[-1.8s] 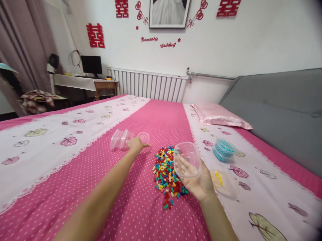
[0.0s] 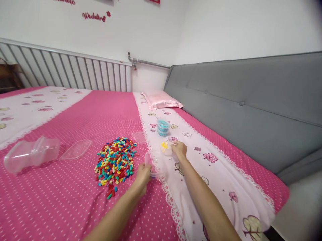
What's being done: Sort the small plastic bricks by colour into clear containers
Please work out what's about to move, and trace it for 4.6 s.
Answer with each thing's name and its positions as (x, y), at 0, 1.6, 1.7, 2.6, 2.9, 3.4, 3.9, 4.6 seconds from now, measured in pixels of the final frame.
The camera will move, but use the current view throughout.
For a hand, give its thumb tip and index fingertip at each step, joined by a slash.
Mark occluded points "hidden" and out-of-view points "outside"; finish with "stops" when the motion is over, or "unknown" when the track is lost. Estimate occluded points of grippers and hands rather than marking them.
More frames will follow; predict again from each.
clear plastic container: (155, 165) (164, 163) stops

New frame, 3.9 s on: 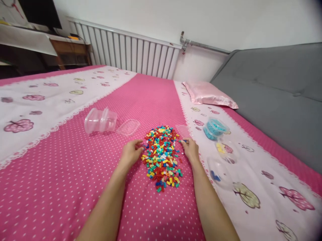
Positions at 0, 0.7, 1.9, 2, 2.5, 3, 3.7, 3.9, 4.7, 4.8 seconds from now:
handful of dark blue bricks: hidden hidden (150, 151) (145, 148) (148, 149) (151, 151) (142, 151) stops
left hand: (144, 148)/(144, 142) (150, 144)/(149, 143) (149, 144)/(153, 141) (144, 142)/(146, 141) (137, 140)/(136, 145) (150, 143)/(156, 143) (145, 145)/(145, 146) stops
right hand: (181, 141)/(182, 140) (180, 137)/(181, 137) (158, 141)/(154, 138) (167, 141)/(165, 135) (169, 152)/(166, 147) (168, 145)/(166, 143) (170, 151)/(168, 147) (175, 148)/(173, 145) stops

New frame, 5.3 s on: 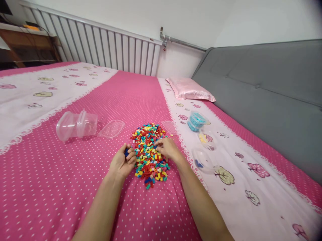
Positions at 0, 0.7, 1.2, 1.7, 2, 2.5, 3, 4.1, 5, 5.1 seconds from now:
handful of dark blue bricks: (127, 153) (129, 152) (129, 153) (140, 155) (134, 154) (134, 153) (131, 154) (122, 153) (132, 153) (133, 153)
left hand: (129, 146)/(128, 147) (130, 145)/(131, 147) (130, 145)/(131, 147) (141, 148)/(145, 149) (138, 149)/(138, 148) (138, 149)/(139, 147) (135, 147)/(135, 147) (125, 146)/(123, 146) (134, 146)/(136, 147) (135, 146)/(137, 147)
right hand: (157, 149)/(153, 147) (159, 145)/(155, 144) (157, 149)/(154, 148) (148, 145)/(144, 140) (158, 140)/(156, 137) (159, 139)/(159, 138) (154, 153)/(151, 149) (171, 143)/(168, 143) (161, 141)/(159, 138) (160, 140)/(159, 139)

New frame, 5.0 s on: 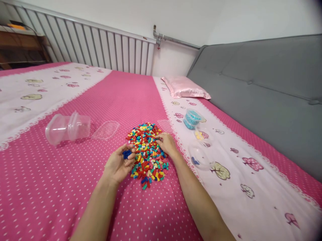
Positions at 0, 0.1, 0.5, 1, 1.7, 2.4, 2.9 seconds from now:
handful of dark blue bricks: (127, 154) (128, 154) (135, 156) (127, 157) (136, 158) (122, 157) (128, 157)
left hand: (129, 147)/(131, 148) (129, 147)/(131, 148) (135, 148)/(143, 146) (131, 147)/(129, 151) (137, 149)/(142, 149) (126, 148)/(125, 149) (130, 149)/(133, 149)
right hand: (157, 141)/(155, 138) (156, 140)/(155, 138) (151, 141)/(150, 140) (165, 144)/(161, 141) (150, 145)/(147, 145) (151, 158)/(149, 153) (150, 150)/(149, 150)

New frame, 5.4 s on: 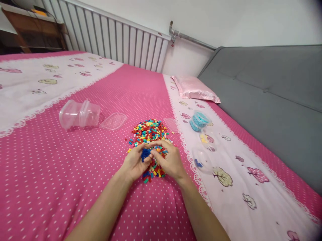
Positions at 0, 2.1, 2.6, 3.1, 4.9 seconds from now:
clear plastic container: (202, 161) (200, 151) (192, 139) (193, 141) (193, 141)
handful of dark blue bricks: (145, 154) (199, 150) (190, 136) (189, 141) (189, 141)
right hand: (155, 150)/(151, 145) (196, 153)/(206, 148) (189, 138)/(199, 133) (164, 137)/(166, 142) (154, 151)/(154, 136)

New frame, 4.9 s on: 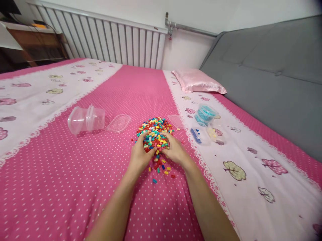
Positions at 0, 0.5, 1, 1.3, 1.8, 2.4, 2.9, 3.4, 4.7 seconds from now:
right hand: (160, 149)/(158, 134) (168, 142)/(159, 132) (173, 148)/(170, 147) (170, 148)/(169, 152) (166, 148)/(166, 149) (159, 149)/(156, 146) (158, 159)/(156, 157) (154, 145)/(151, 135) (180, 137)/(175, 135)

